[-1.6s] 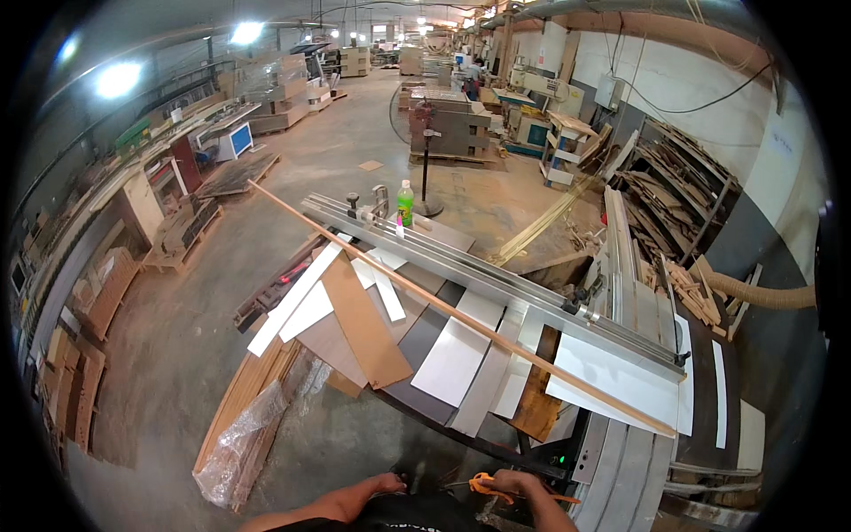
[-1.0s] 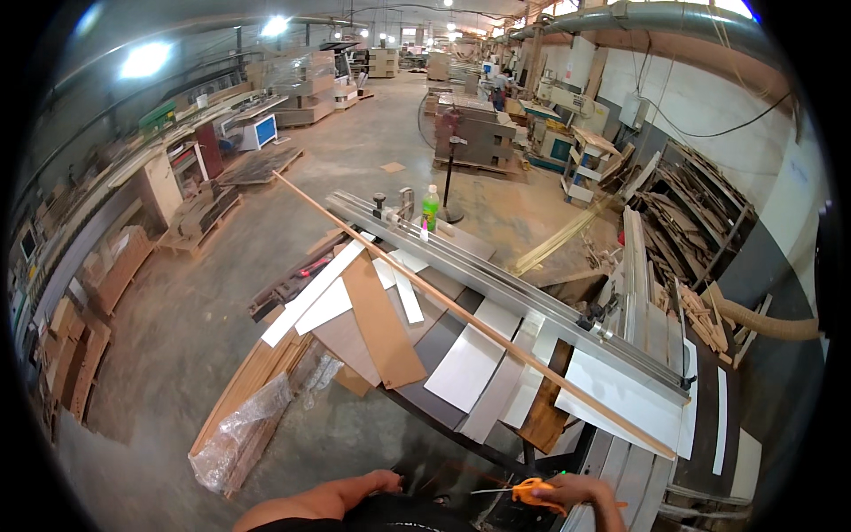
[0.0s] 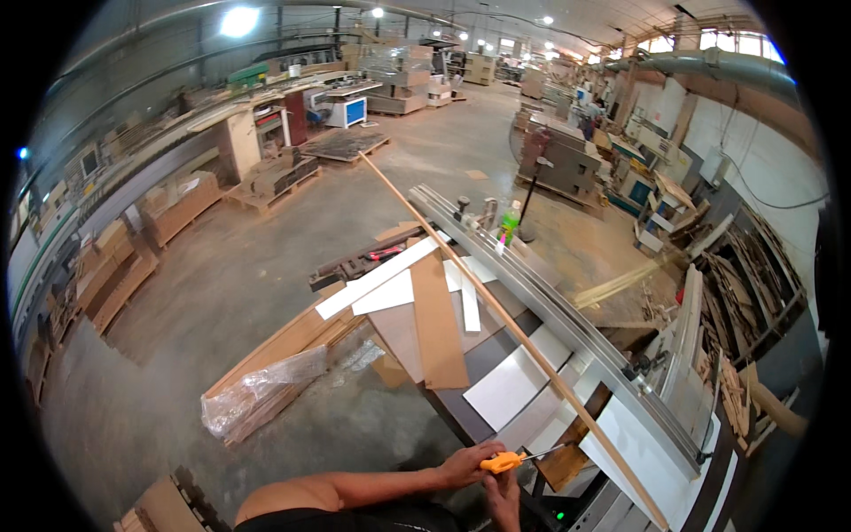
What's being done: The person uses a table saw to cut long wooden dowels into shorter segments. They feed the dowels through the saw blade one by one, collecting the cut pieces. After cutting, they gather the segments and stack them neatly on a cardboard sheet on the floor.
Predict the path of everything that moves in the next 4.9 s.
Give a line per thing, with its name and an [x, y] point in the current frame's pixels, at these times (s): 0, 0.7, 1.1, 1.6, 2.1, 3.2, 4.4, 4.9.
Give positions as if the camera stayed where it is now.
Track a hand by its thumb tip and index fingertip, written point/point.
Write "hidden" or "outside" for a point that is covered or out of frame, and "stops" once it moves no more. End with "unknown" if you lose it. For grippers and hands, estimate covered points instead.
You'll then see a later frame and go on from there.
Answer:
orange air blow gun: [504, 462] [431, 476] [378, 452] [417, 459] [425, 296] [451, 319] stops
long wooden dowel: [487, 297] [487, 297] [487, 297] [487, 297] [487, 297] [631, 433] [691, 341] hidden
left hand: [490, 470]/[502, 452] [417, 485]/[403, 472] [367, 459]/[354, 448] [396, 468]/[384, 457] [428, 311]/[423, 316] [542, 408]/[549, 403] [646, 228]/[635, 240] unknown
right hand: [497, 474]/[496, 464] outside outside outside outside [600, 495]/[616, 487] [727, 414]/[755, 396] unknown

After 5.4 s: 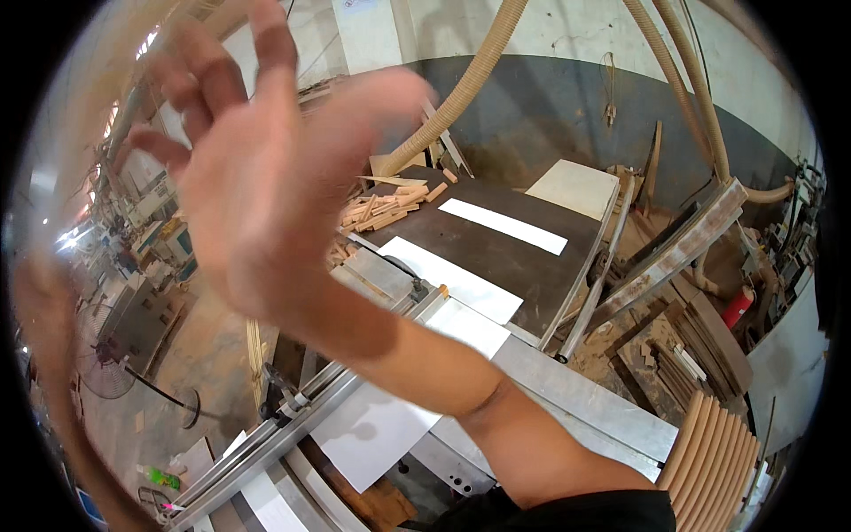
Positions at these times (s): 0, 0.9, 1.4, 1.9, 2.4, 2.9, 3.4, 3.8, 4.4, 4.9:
long wooden dowel: hidden [495, 356] [479, 338] [481, 297] [476, 296] [492, 279] [470, 284] [445, 307] [441, 312] [456, 298]
metal flip stop: [282, 390] [282, 390] [282, 390] [290, 389] [309, 418] stops
right hand: [357, 99]/[259, 49] [492, 343]/[496, 344] [434, 401]/[459, 384] [425, 369]/[457, 350] [415, 367]/[447, 351] [408, 380]/[442, 359] [424, 345]/[440, 336] [425, 340]/[437, 335] [420, 345]/[439, 333] [416, 349]/[433, 340]

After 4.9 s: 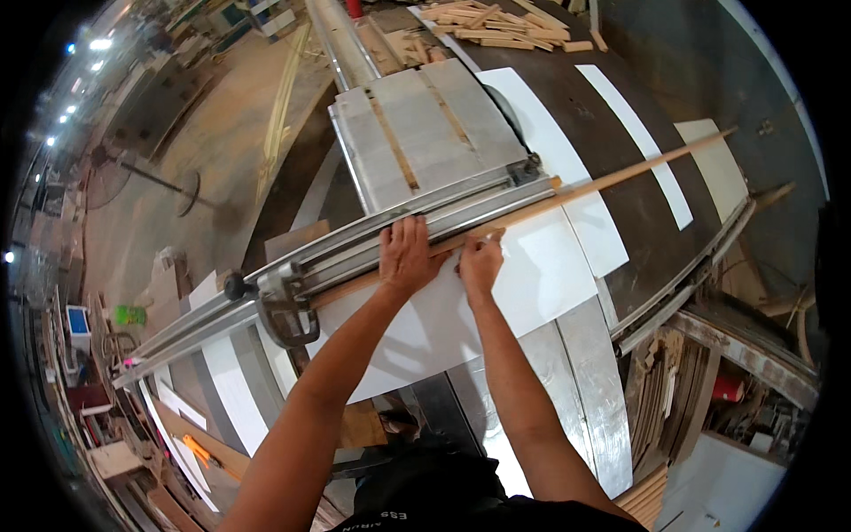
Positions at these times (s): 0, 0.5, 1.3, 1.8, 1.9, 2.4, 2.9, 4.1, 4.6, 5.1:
long wooden dowel: [558, 199] [573, 193] [532, 211] [559, 195] stops
sliding saw table with metal fence: [277, 293] [277, 293] [277, 293] [277, 293] [277, 293] [270, 283] [273, 279] [280, 276] stops
left hand: [447, 253]/[422, 217] [451, 245]/[426, 211] [462, 247]/[435, 212] [509, 224]/[484, 189] [509, 225]/[486, 189] [507, 224]/[487, 186] stops
right hand: [471, 234]/[498, 229] [461, 237]/[496, 230] [616, 188]/[616, 170] [609, 186]/[613, 169] stops

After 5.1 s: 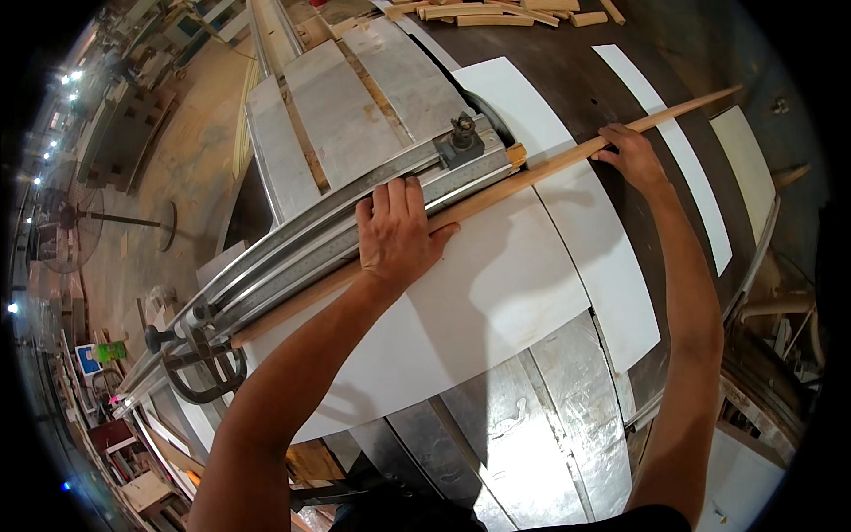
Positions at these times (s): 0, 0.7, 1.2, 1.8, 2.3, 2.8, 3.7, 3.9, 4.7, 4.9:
long wooden dowel: [529, 177] [537, 169] [662, 155] [652, 212] [570, 226] [462, 224] [472, 201] [499, 196] [463, 217] [463, 217]
cut wooden dowel segment: hidden hidden [380, 259] [393, 249] [418, 296] [465, 343] [452, 381] stops
sliding saw table with metal fence: [203, 323] [200, 324] [195, 328] [184, 333] stops
left hand: [450, 229]/[412, 183] [452, 229]/[413, 182] [456, 228]/[417, 180] [442, 238]/[424, 189] [398, 347]/[399, 310] [404, 418]/[385, 386] [336, 299]/[295, 260] [333, 302]/[293, 263] [302, 308]/[290, 263] [324, 300]/[300, 253]
right hand: [601, 155]/[603, 130] [600, 154]/[605, 132] [634, 200]/[635, 170] [603, 300]/[607, 262] [507, 314]/[507, 272] [376, 293]/[382, 262] [567, 198]/[566, 176] [612, 164]/[613, 140] [600, 165]/[599, 147] [597, 166]/[598, 146]

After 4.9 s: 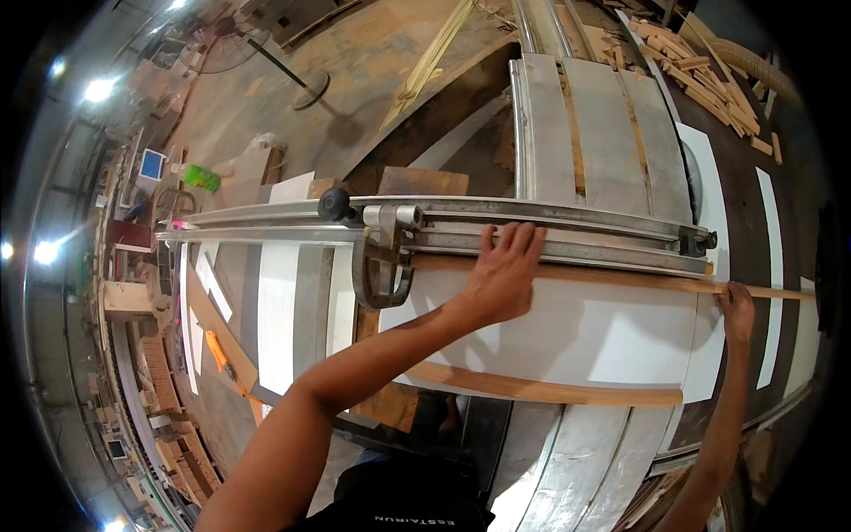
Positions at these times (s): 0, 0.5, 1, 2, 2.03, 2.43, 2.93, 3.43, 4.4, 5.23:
long wooden dowel: [645, 279] [673, 281] [674, 279] [679, 278] [679, 277] [679, 277] [759, 295] [754, 332] [705, 328] [661, 284]
cut wooden dowel segment: hidden hidden hidden hidden hidden hidden [563, 266] [566, 264] [540, 318] [538, 381]
sliding saw table with metal fence: [366, 225] [402, 230] [417, 227] [413, 227] [412, 227] [404, 226] [393, 220] [386, 219] [375, 220] [375, 220]
left hand: [531, 276]/[544, 229] [651, 292]/[654, 241] [644, 288]/[647, 238] [640, 284]/[646, 236] [640, 284]/[646, 236] [640, 284]/[645, 235] [641, 283]/[646, 235] [645, 281]/[649, 236] [558, 400]/[581, 334] [577, 289]/[583, 236]
right hand: [724, 298]/[732, 285] [718, 296]/[728, 286] [742, 294]/[748, 282] [740, 291]/[747, 278] [740, 291]/[747, 278] [739, 291]/[746, 278] [742, 303]/[750, 290] [726, 359]/[738, 335] [649, 351]/[668, 328] [694, 314]/[704, 288]

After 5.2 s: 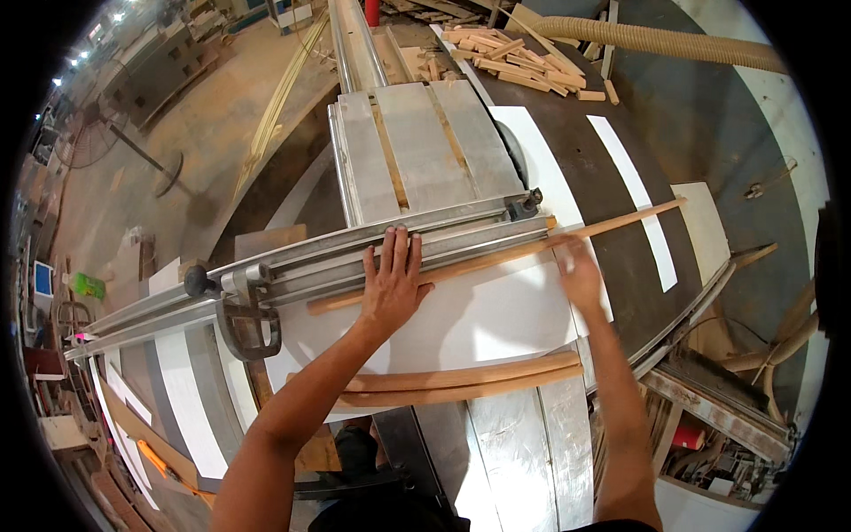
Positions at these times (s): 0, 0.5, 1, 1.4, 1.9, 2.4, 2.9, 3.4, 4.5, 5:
long wooden dowel: [512, 253] [496, 257] [483, 258] [481, 259] [510, 249] [506, 250] [505, 247] [502, 249] [629, 245] [634, 265]
left hand: [433, 287]/[420, 239] [430, 278]/[425, 236] [415, 277]/[425, 234] [456, 279]/[449, 231] [511, 257]/[492, 219] [505, 258]/[489, 217] stops
right hand: [564, 265]/[564, 240] [610, 235]/[611, 219] [604, 236]/[605, 220] [597, 240]/[601, 225] [582, 241]/[590, 223] [605, 231]/[612, 216] [604, 229]/[610, 215] [604, 229]/[609, 214] [613, 256]/[621, 240] [619, 281]/[625, 261]

